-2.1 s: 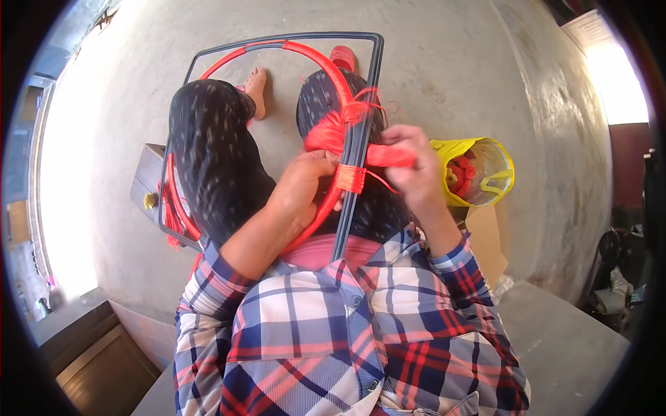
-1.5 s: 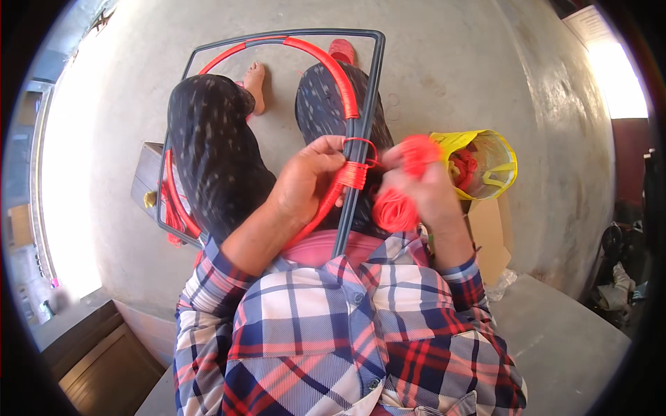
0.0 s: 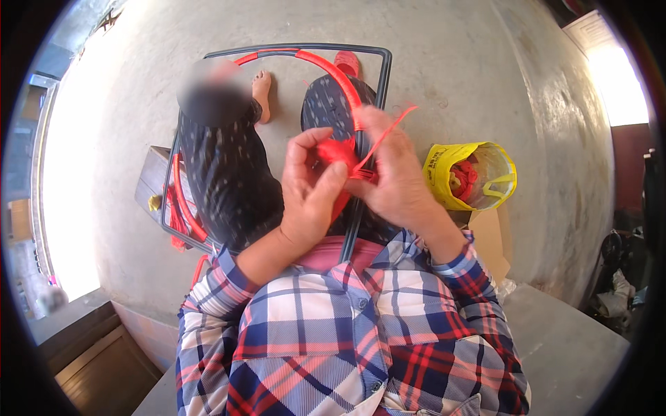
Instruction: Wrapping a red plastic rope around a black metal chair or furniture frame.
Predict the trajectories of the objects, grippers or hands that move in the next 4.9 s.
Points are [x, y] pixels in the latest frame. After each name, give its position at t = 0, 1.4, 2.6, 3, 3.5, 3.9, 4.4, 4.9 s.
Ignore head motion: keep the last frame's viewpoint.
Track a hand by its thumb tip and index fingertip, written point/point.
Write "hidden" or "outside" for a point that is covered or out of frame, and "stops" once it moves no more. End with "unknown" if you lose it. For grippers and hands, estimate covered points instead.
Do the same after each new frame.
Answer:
red plastic rope bundle: [338, 154] [415, 204] [341, 109] [423, 151] [398, 192] [456, 175] [445, 198] [375, 174]
black metal frame with red-wrapped ring: [360, 177] [361, 172] stops
left hand: [343, 165]/[327, 133] [345, 165]/[345, 169] [334, 163]/[336, 149] [342, 166]/[350, 161] [350, 168]/[357, 163] [349, 162]/[358, 161] [324, 139]/[352, 146] [332, 158]/[330, 143]
right hand: [351, 175]/[363, 113] [397, 193]/[404, 193] [382, 170]/[390, 152] [468, 150]/[453, 140] [383, 179]/[384, 170] [448, 157]/[450, 150] [451, 193]/[443, 178] [391, 154]/[397, 111]

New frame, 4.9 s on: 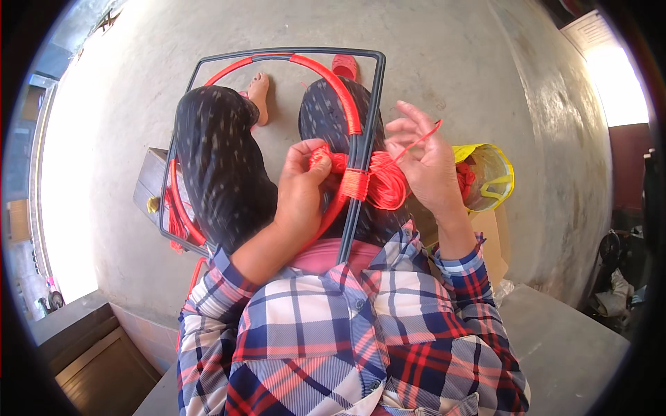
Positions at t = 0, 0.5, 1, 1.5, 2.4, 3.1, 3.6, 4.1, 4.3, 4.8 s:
red plastic rope bundle: [373, 177] [361, 144] [505, 193] [431, 200] [385, 136] [354, 145] [486, 190] [451, 204] [540, 186] [386, 200]
left hand: [329, 161]/[328, 146] [338, 171]/[325, 137] [327, 146]/[341, 141] [334, 147]/[349, 150] [320, 143]/[336, 147] [341, 165]/[352, 162] [346, 160]/[356, 152] [351, 167]/[355, 164] [332, 150]/[351, 152] [321, 140]/[362, 146]
right hand: [388, 157]/[394, 114] [350, 160]/[350, 131] [514, 173]/[506, 166] [421, 186]/[427, 184] [389, 148]/[387, 116] [405, 165]/[403, 147] [498, 164]/[487, 145] [453, 182]/[450, 164] [560, 161]/[552, 154] [372, 218]/[359, 175]

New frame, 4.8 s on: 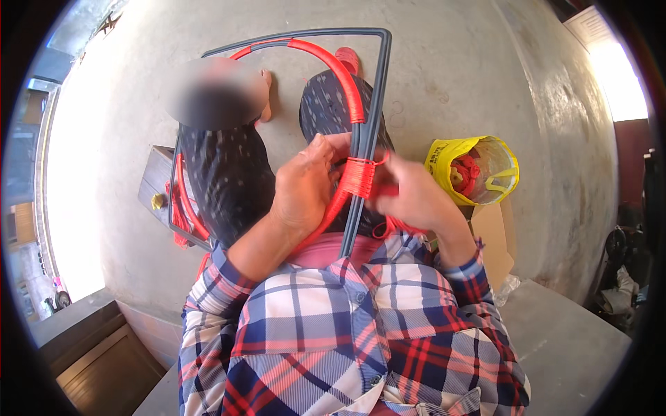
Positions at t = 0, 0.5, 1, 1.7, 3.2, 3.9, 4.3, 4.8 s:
red plastic rope bundle: [387, 193] [347, 157] [510, 204] [431, 185] [405, 128] [338, 130] [541, 207] [411, 169]
black metal frame with red-wrapped ring: [360, 163] [360, 167] [361, 164] [365, 160] [372, 159] [378, 155] [353, 162] [361, 172]
left hand: [319, 132]/[361, 138] [353, 169]/[338, 137] [331, 140]/[344, 134] [337, 141]/[353, 136] [346, 132]/[350, 127] [359, 164]/[366, 148] [340, 154]/[345, 138] [352, 167]/[353, 160]
right hand: [373, 211]/[359, 168] [346, 163]/[341, 128] [512, 185]/[504, 176] [424, 161]/[411, 137] [409, 131]/[407, 111] [382, 164]/[382, 147] [564, 194]/[553, 181] [395, 168]/[396, 160]

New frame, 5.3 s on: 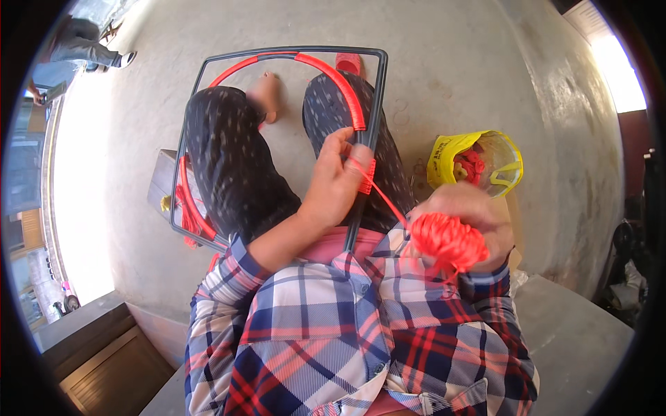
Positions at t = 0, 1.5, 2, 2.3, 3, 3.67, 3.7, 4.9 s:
red plastic rope bundle: [447, 239] [409, 170] [437, 202] [432, 177] [371, 117] [445, 161] [464, 172] [453, 210]
left hand: [363, 151]/[354, 134] [339, 144]/[360, 143] [352, 155]/[348, 156] [351, 149]/[348, 152] [341, 150]/[337, 144] [354, 155]/[361, 154] [354, 155]/[362, 153] [356, 146]/[373, 154]
right hand: [477, 266]/[419, 232] [395, 163]/[396, 158] [425, 190]/[428, 187] [427, 158]/[428, 157] [384, 165]/[393, 144] [493, 167]/[480, 144] [516, 172]/[501, 149] [436, 194]/[441, 186]

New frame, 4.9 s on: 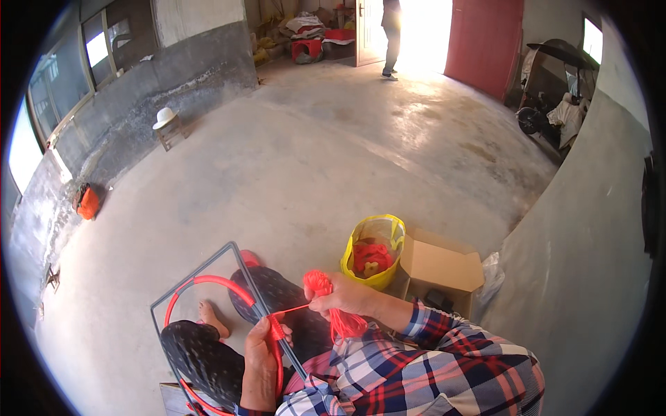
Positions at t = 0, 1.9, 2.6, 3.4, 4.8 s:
red plastic rope bundle: [333, 305] hidden [349, 296] [388, 251] [391, 255]
left hand: [262, 318]/[279, 315] [258, 325]/[275, 325] [249, 320]/[268, 318] [255, 318]/[274, 313] [243, 318]/[256, 309]

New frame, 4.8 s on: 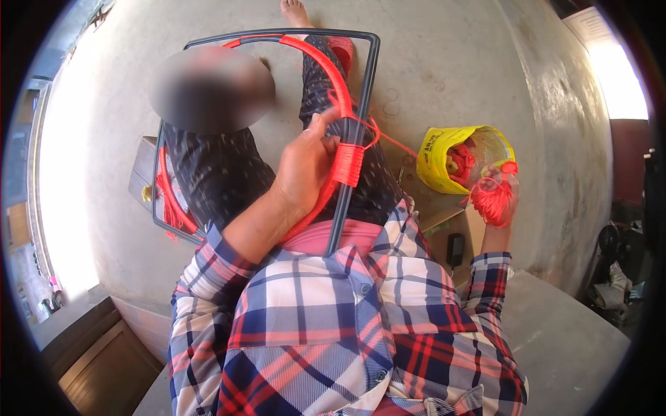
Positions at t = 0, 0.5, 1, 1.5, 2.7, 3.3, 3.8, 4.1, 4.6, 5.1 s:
red plastic rope bundle: [495, 194] [391, 174] [449, 193] [404, 122] [525, 194] [447, 180] [384, 150] [337, 132] [453, 166] [385, 174]
left hand: [318, 116]/[337, 113] [323, 114]/[350, 117] [338, 135]/[341, 139] [321, 122]/[336, 121] [335, 140]/[346, 130] [347, 148]/[350, 148] [320, 130]/[344, 138] [313, 132]/[332, 130] [320, 126]/[336, 132] [332, 134]/[354, 131]
right hand: [500, 177]/[489, 174] [388, 160]/[380, 146] [448, 174]/[449, 177] [398, 128]/[400, 104] [542, 185]/[534, 168] [445, 162]/[443, 149] [389, 164]/[378, 142] [379, 135]/[379, 106] [470, 160]/[468, 133] [385, 156]/[379, 149]

